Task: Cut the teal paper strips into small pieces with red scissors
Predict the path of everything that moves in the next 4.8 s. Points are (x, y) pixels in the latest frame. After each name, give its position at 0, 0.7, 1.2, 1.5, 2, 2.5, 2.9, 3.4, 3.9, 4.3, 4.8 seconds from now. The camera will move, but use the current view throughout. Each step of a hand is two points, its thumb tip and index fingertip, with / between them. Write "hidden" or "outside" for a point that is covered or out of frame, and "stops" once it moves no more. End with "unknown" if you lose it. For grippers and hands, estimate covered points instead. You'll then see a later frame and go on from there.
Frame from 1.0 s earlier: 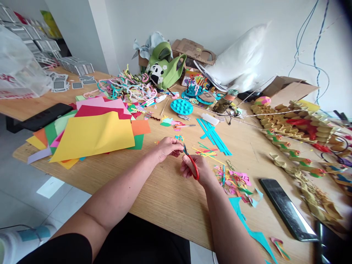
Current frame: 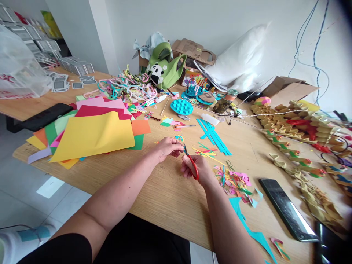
red scissors: (193, 162) (193, 162) (192, 162) (192, 162) (196, 160) (197, 159) (198, 159) (194, 162) (198, 156) stops
short teal paper strip: (185, 150) (185, 150) (185, 150) (185, 150) (190, 149) (192, 149) (191, 148) (187, 148) (184, 145) (188, 148) (187, 149)
left hand: (184, 149)/(184, 148) (184, 145)/(183, 148) (184, 148)/(184, 148) (184, 148)/(184, 147) (176, 142)/(174, 143) (160, 148)/(159, 150) (172, 143)/(175, 138) (188, 152)/(190, 145) (182, 144)/(181, 138) (188, 152)/(186, 144) (188, 145)/(185, 147)
right hand: (181, 157)/(183, 167) (180, 157)/(184, 167) (180, 158)/(184, 167) (180, 157)/(184, 167) (182, 154)/(187, 164) (186, 151)/(188, 163) (185, 153)/(187, 164) (187, 154)/(183, 166) (185, 151)/(189, 152) (189, 149)/(193, 150) (189, 149)/(192, 150)

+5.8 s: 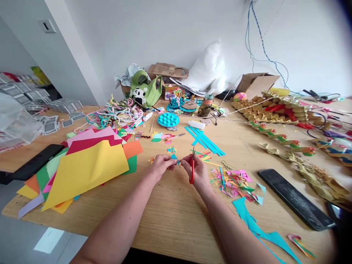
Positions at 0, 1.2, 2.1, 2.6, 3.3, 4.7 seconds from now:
red scissors: (193, 166) (183, 172) (185, 172) stops
short teal paper strip: (175, 158) (169, 152) (167, 152) (166, 151) (168, 152) (169, 156)
left hand: (179, 161)/(177, 165) (175, 155)/(174, 155) (174, 155)/(174, 156) (173, 154)/(171, 154) (175, 157)/(173, 156) (177, 160)/(176, 161)
right hand: (180, 161)/(184, 162) (172, 168)/(179, 177) (173, 166)/(177, 178) (174, 166)/(178, 179) (174, 166)/(177, 180) (176, 165)/(178, 181)

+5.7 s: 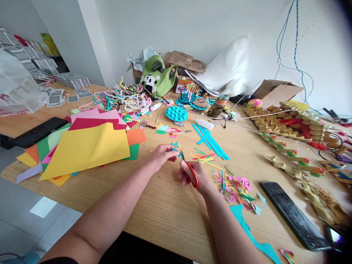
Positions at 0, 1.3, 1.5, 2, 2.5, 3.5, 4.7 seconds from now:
red scissors: (190, 169) (186, 168) (187, 167) (188, 167) (196, 165) (188, 170) (188, 169)
short teal paper strip: (175, 150) (182, 150) (183, 150) (183, 149) (179, 151) (178, 150) (176, 150)
right hand: (179, 162)/(180, 174) (179, 156)/(174, 167) (180, 156)/(175, 167) (180, 156)/(180, 171) (195, 150)/(185, 164) (178, 160)/(178, 172) (176, 162)/(180, 173)

